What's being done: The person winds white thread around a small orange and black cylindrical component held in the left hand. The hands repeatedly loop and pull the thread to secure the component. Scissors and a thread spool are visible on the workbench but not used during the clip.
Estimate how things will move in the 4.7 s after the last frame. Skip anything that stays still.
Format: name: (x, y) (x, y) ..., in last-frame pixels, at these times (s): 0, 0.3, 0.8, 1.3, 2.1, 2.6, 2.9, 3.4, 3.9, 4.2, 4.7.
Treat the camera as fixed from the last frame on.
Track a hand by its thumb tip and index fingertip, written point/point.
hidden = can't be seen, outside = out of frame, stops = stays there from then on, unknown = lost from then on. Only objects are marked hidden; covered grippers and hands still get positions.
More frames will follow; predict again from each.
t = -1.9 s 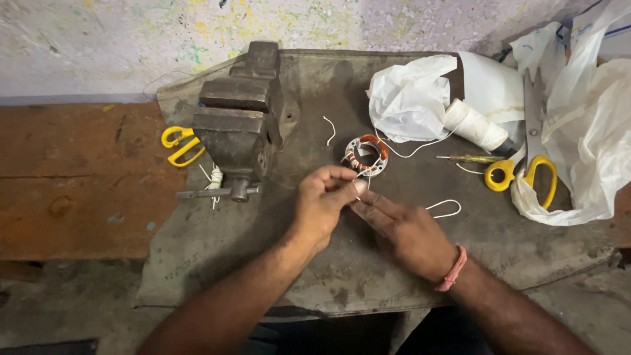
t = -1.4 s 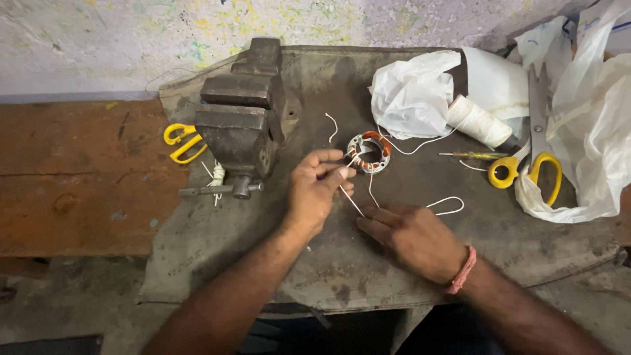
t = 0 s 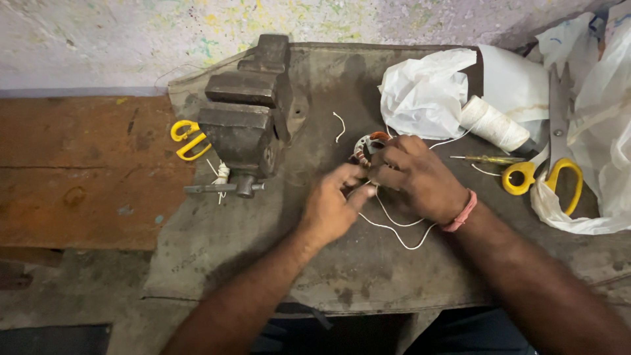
small motor stator with copper windings: (371, 149) (371, 150) (379, 153) (379, 153) (373, 151) (372, 153) (381, 154) stops
length of white thread: (399, 235) (399, 236) (405, 239) (407, 240) (403, 237) (402, 236) (402, 186) (400, 193) (401, 193) (428, 118) (432, 146)
left hand: (371, 188)/(365, 176) (367, 184)/(362, 184) (364, 185)/(355, 187) (366, 182)/(358, 184) (372, 173)/(361, 169) (371, 172)/(360, 167) (371, 174)/(361, 167) (369, 171)/(380, 153) (369, 181)/(387, 161) (369, 185)/(387, 165) (373, 182)/(386, 164)
right hand: (385, 190)/(372, 176) (389, 185)/(380, 176) (407, 149)/(406, 139) (402, 156)/(400, 145) (390, 161)/(372, 153) (383, 166)/(369, 154) (453, 95)/(453, 94) (408, 153)/(394, 141) (399, 166)/(390, 160) (480, 83)/(477, 84) (460, 115)/(463, 104)

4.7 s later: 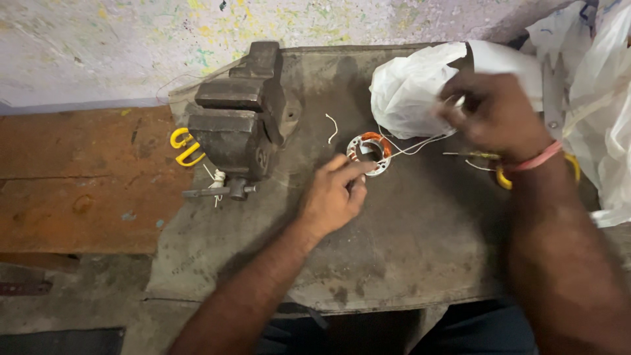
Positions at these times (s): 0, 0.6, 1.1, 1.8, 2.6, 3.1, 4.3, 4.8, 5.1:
length of white thread: (419, 144) (405, 153) (398, 164) (398, 151) (446, 135) (403, 155) (381, 185) (376, 210) (442, 181)
left hand: (361, 182)/(373, 164) (373, 169)/(369, 162) (376, 174)/(367, 164) (376, 175)/(367, 165) (376, 179)/(370, 166) (370, 181)/(369, 160) (370, 171)/(370, 158) (374, 188)/(396, 177) (378, 208)/(383, 204)
right hand: (444, 112)/(448, 101) (417, 162)/(425, 149) (416, 161)/(415, 161) (409, 145)/(403, 151) (362, 135)/(378, 147) (390, 118)/(393, 137) (386, 192)/(380, 199) (374, 230)/(381, 224) (535, 153)/(546, 162)

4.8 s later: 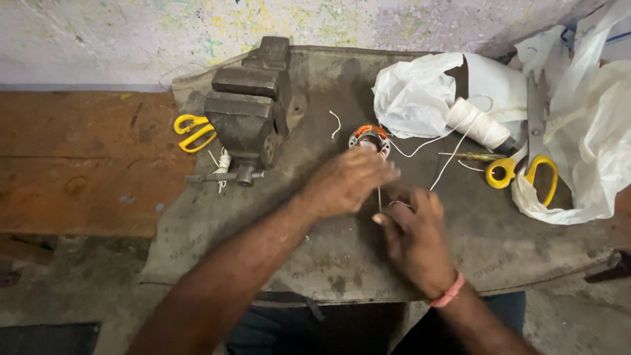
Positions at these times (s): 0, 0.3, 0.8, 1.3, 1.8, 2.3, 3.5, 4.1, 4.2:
length of white thread: (380, 199) (438, 177) (437, 184) (394, 195) (392, 208) (382, 202) stops
left hand: (375, 182)/(396, 172) (377, 202)/(382, 197) (394, 238)/(397, 207) (371, 180)/(377, 184) (403, 189)/(402, 169) (371, 177)/(364, 149) (373, 189)/(372, 182) (366, 184)/(370, 176) (373, 190)/(372, 161)
right hand: (377, 218)/(384, 213) (520, 153)/(530, 161) (490, 92)/(478, 102) (376, 177)/(405, 127) (372, 194)/(400, 138) (388, 190)/(386, 149) (384, 186)/(380, 181) (388, 181)/(387, 176) (389, 182)/(389, 177)

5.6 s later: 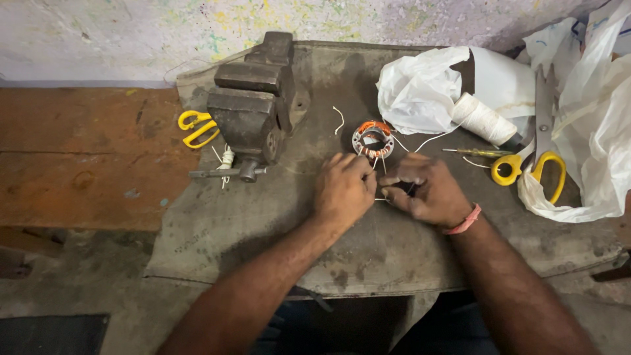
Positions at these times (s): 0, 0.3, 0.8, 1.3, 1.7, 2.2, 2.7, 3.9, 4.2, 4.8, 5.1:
length of white thread: (382, 187) (383, 175) (383, 175) (383, 177) (380, 196) (407, 192) (407, 192) (390, 169) (388, 133) (405, 175) (382, 213)
left hand: (370, 172)/(365, 175) (371, 177)/(367, 177) (373, 169)/(366, 169) (382, 168)/(376, 151) (374, 164)/(387, 151) (384, 162)/(378, 160) (383, 162)/(377, 160) (372, 168)/(375, 162) (373, 166)/(379, 159) (378, 164)/(374, 153) (367, 193)/(380, 184)
right hand: (387, 195)/(383, 184) (388, 197)/(384, 187) (388, 198)/(385, 189) (387, 204)/(391, 194) (396, 192)/(396, 188) (396, 148)/(373, 140) (386, 153)/(370, 139) (393, 154)/(385, 148) (410, 87)/(410, 83) (500, 198)/(473, 202) (432, 248)/(410, 254)

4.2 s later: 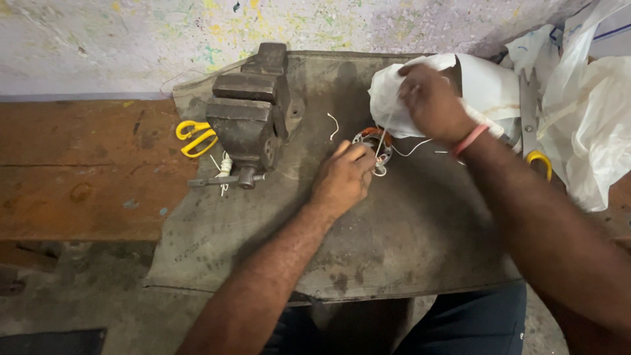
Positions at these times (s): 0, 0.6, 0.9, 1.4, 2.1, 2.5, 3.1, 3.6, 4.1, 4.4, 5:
length of white thread: (383, 138) (400, 177) (379, 215) (397, 220) (394, 193) (394, 193) (394, 197) (392, 210) (391, 205) (392, 206) (377, 186)
left hand: (369, 171)/(374, 163) (373, 168)/(370, 158) (364, 197)/(376, 188) (362, 184)/(365, 159) (379, 161)/(372, 156) (379, 163)/(372, 157) (375, 168)/(373, 151) (371, 167)/(367, 156) (374, 147)/(358, 151) (370, 138)/(361, 131) (371, 137)/(368, 139)
right hand: (402, 94)/(402, 90) (490, 196)/(465, 201) (429, 247)/(408, 254) (388, 150)/(386, 159) (366, 100)/(376, 123) (356, 107)/(375, 123) (361, 118)/(364, 130) (391, 175)/(384, 186) (419, 157)/(412, 169) (413, 155)/(404, 165) (406, 163)/(395, 172)

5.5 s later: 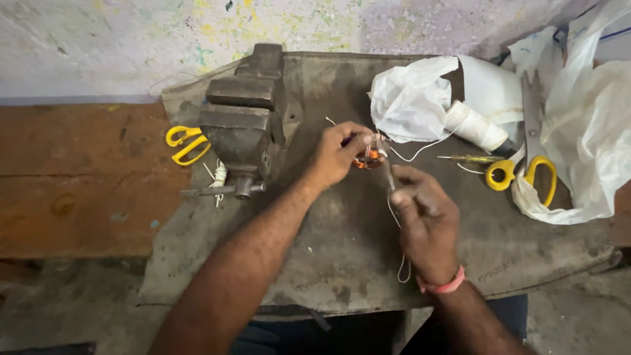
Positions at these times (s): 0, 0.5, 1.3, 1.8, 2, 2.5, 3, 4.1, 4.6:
length of white thread: (392, 207) (376, 196) (394, 219) (443, 165) (439, 177) (385, 202) (386, 196) (390, 202) (394, 203)
left hand: (370, 138)/(372, 136) (366, 138)/(365, 129) (374, 213)/(387, 202) (372, 212)/(378, 202) (374, 212)/(379, 202) (386, 227)/(393, 173) (383, 203)/(382, 200) (357, 175)/(357, 177) (366, 158)/(365, 153)
right hand: (399, 191)/(396, 196) (375, 226)/(368, 225) (419, 239)/(414, 225) (546, 94)/(543, 94) (496, 117)/(491, 105) (414, 209)/(398, 202) (413, 200)/(405, 191) (410, 161)/(415, 160) (411, 164)/(414, 164)

